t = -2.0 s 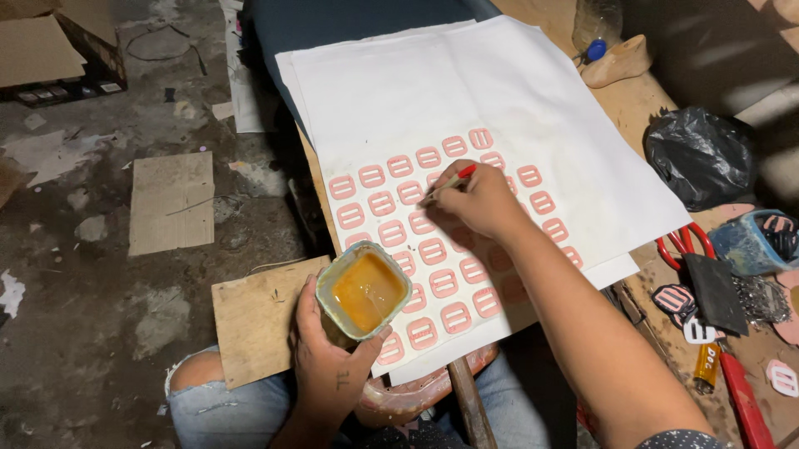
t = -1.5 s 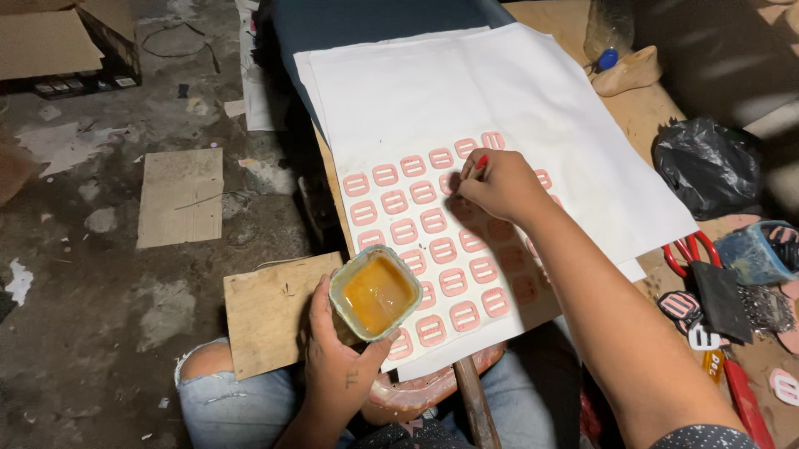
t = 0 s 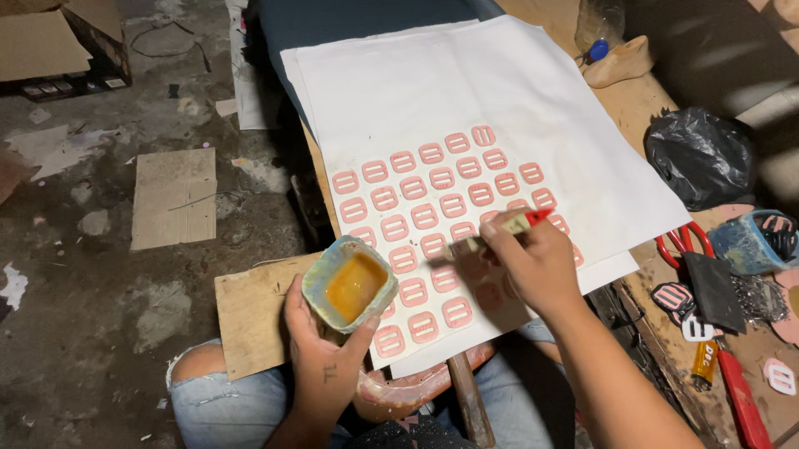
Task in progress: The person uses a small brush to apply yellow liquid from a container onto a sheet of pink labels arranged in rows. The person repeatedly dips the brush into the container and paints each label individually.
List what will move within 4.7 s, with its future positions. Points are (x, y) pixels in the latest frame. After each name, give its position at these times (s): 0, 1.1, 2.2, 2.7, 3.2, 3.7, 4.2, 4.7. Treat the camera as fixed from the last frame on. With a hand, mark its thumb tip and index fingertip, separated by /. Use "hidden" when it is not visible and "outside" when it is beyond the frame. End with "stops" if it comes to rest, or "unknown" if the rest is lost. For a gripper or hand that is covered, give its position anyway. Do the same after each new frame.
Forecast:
small square container of yellow liquid: (350, 286) (331, 299) (390, 302) (378, 287) (376, 287) (381, 287) (383, 287) (385, 300)
small brush with red-tipped handle: (499, 233) (406, 210) (487, 278) (437, 152) (430, 159) (448, 162) (462, 180) (435, 304)
left hand: (373, 317)/(305, 273) (356, 333)/(282, 291) (398, 337)/(340, 285) (393, 330)/(327, 270) (394, 331)/(326, 270) (395, 329)/(330, 269) (395, 329)/(333, 269) (398, 340)/(340, 283)
right hand: (485, 235)/(482, 240) (390, 217)/(402, 226) (482, 291)/(476, 277) (430, 155)/(430, 158) (423, 163)/(421, 166) (435, 164)/(444, 182) (448, 181)/(465, 201) (426, 317)/(420, 302)

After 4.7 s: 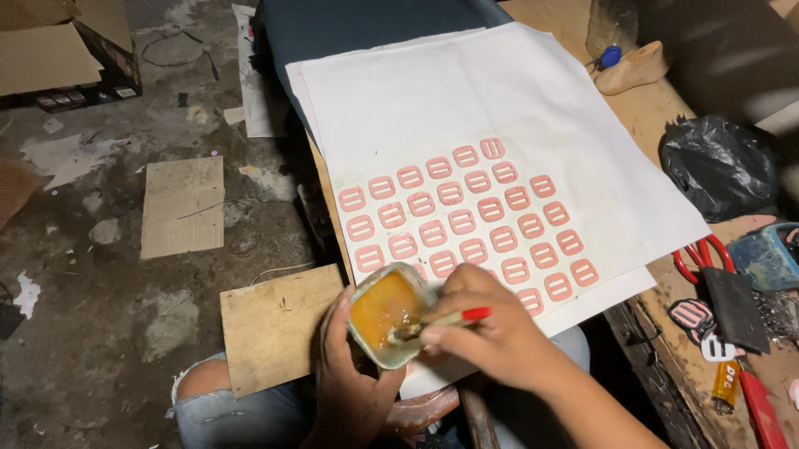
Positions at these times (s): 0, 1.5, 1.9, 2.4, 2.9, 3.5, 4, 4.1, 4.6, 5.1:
small square container of yellow liquid: (391, 316) (381, 322) (389, 287) (376, 304) (374, 308) (391, 308) (410, 298) (401, 293) (333, 298) (314, 301)
small brush with red-tipped handle: (442, 322) (436, 322) (524, 259) (501, 147) (524, 141) (561, 164) (520, 294) (518, 270) (550, 174) (538, 158)
left hand: (404, 356)/(345, 299) (392, 362)/(335, 305) (411, 330)/(333, 275) (400, 345)/(330, 290) (396, 349)/(322, 296) (409, 349)/(339, 291) (418, 340)/(359, 277) (414, 332)/(344, 278) (365, 335)/(276, 297) (344, 336)/(260, 303)
right hand: (433, 335)/(427, 319) (430, 342)/(428, 326) (536, 246)/(525, 256) (491, 150)/(493, 160) (516, 150)/(517, 154) (540, 163)/(538, 170) (507, 312)/(496, 292) (506, 275)/(496, 275) (533, 178)/(536, 183) (524, 156)/(528, 163)

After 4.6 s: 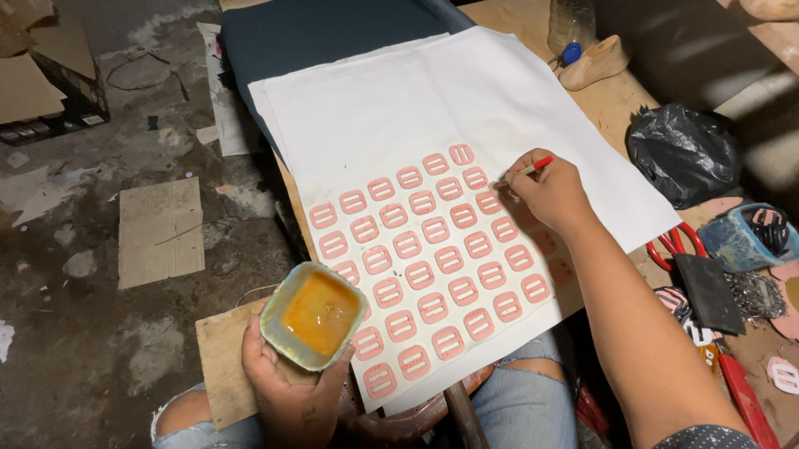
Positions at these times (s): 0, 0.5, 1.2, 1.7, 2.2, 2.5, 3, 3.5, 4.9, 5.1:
small square container of yellow liquid: (313, 317) (295, 320) (295, 324) (284, 330) (287, 332) (287, 336) (305, 331) (305, 332) (323, 334) (313, 335)
small brush with red-tipped handle: (523, 172) (509, 158) (506, 142) (522, 157) (475, 155) (502, 156) (492, 148) (512, 159) (500, 169) (510, 155)
left hand: (349, 350)/(253, 321) (329, 353)/(239, 328) (327, 355)/(236, 332) (315, 358)/(229, 340) (318, 363)/(230, 341) (318, 366)/(228, 344) (336, 365)/(245, 337) (335, 365)/(243, 336) (355, 370)/(264, 332) (344, 371)/(256, 336)
right hand: (507, 177)/(510, 182) (496, 157)/(500, 163) (491, 141)/(500, 148) (509, 157)/(517, 166) (469, 165)/(480, 162) (493, 167)/(499, 165) (478, 149)/(485, 157) (500, 166)/(505, 166) (490, 176)/(492, 178) (499, 158)/(508, 156)

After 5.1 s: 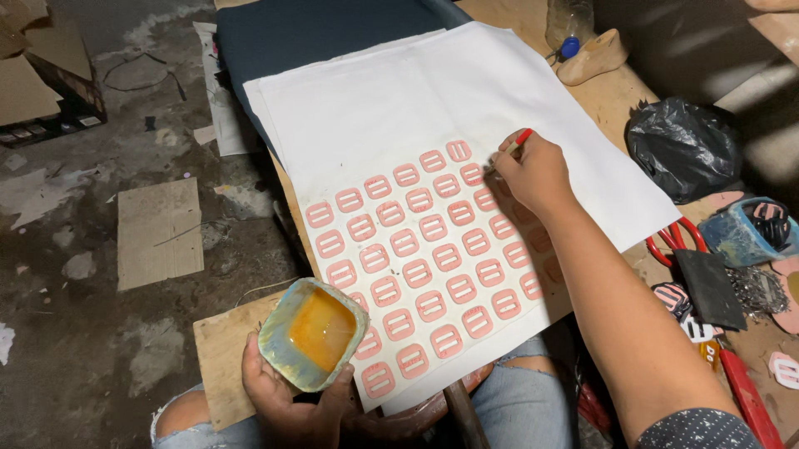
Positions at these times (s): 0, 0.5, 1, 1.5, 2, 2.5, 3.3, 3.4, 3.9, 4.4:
small square container of yellow liquid: (312, 334) (312, 338) (327, 336) (412, 349) (352, 341) (347, 342) (352, 347) (351, 348) (354, 349) (362, 348)
small brush with red-tipped handle: (508, 151) (503, 163) (511, 196) (495, 347) (561, 230) (534, 198) (527, 166) (513, 168) (547, 195) (506, 191)
left hand: (343, 370)/(254, 336) (345, 374)/(254, 337) (360, 369)/(263, 332) (416, 387)/(361, 323) (378, 378)/(299, 332) (376, 376)/(291, 332) (379, 377)/(299, 332) (379, 379)/(300, 331) (381, 381)/(306, 331) (389, 381)/(324, 325)
right hand: (498, 154)/(507, 152) (493, 171)/(497, 171) (500, 203)/(499, 199) (475, 369)/(471, 345) (559, 227)/(550, 227) (528, 197)/(529, 195) (516, 173)/(520, 175) (501, 178)/(501, 178) (532, 202)/(527, 203) (502, 200)/(497, 201)

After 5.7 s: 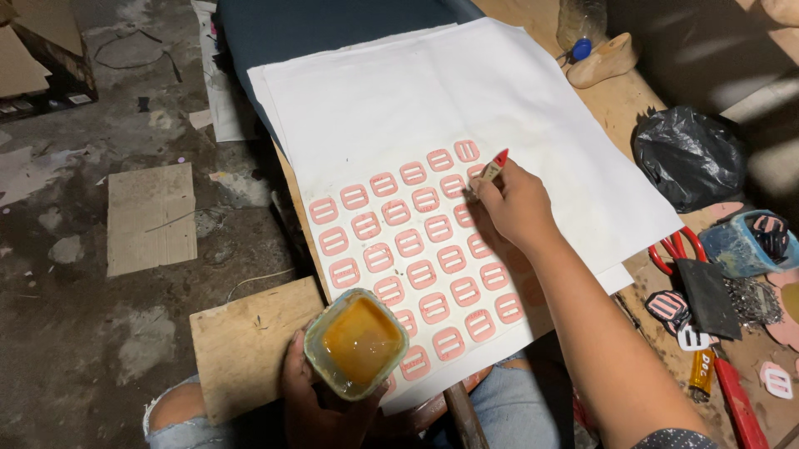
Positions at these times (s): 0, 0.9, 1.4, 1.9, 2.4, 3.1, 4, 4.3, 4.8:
small square container of yellow liquid: (356, 344) (372, 319) (361, 326) (363, 327) (362, 328) (358, 334) (335, 337) stops
small brush with red-tipped handle: (488, 173) (483, 298) (476, 199) (443, 187) (441, 222) (457, 202) (461, 215) (481, 201) (461, 222)
left hand: (385, 382)/(313, 328) (386, 362)/(316, 308) (382, 370)/(309, 313) (384, 368)/(309, 313) (381, 371)/(310, 316) (380, 375)/(302, 326) (364, 375)/(281, 338) stops
right hand: (476, 183)/(484, 183) (468, 314)/(463, 296) (461, 206)/(468, 208) (438, 198)/(442, 193) (436, 230)/(433, 223) (448, 213)/(447, 220) (444, 218)/(455, 224) (465, 208)/(469, 208) (459, 231)/(449, 226)

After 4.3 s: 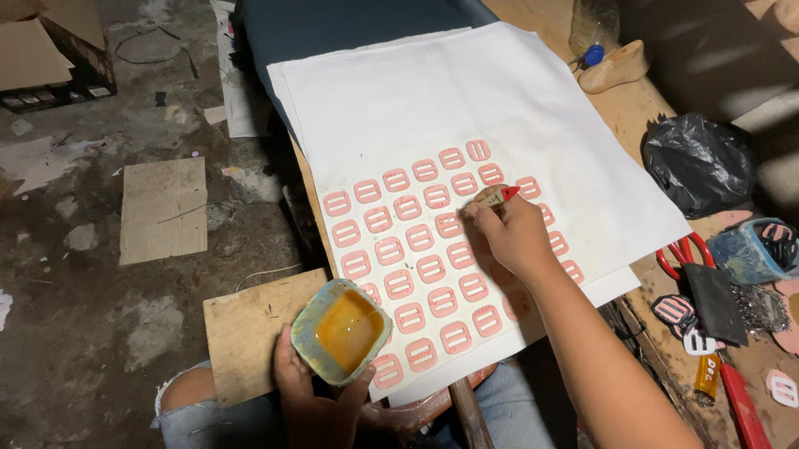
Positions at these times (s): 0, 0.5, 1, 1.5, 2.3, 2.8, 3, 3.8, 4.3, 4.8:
small square container of yellow liquid: (341, 332) (343, 332) (347, 333) (349, 334) (351, 334) (386, 329) (375, 315) (371, 321) stops
small brush with red-tipped handle: (491, 201) (470, 221) (476, 216) (478, 209) (468, 221) (409, 317) (486, 286) (427, 233) (440, 218) (442, 239)
left hand: (368, 368)/(287, 327) (369, 372)/(290, 325) (375, 372)/(293, 325) (375, 375)/(295, 326) (376, 376)/(295, 327) (392, 363)/(340, 310) (388, 357)/(319, 304) (391, 363)/(322, 307) (389, 365)/(322, 308) (389, 371)/(318, 314)
right hand: (474, 207)/(478, 208) (467, 230)/(458, 224) (471, 227)/(460, 226) (468, 222)/(473, 223) (450, 234)/(461, 240) (399, 337)/(393, 317) (457, 309)/(447, 294) (424, 247)/(416, 237) (426, 225)/(433, 225) (432, 248)/(430, 250)

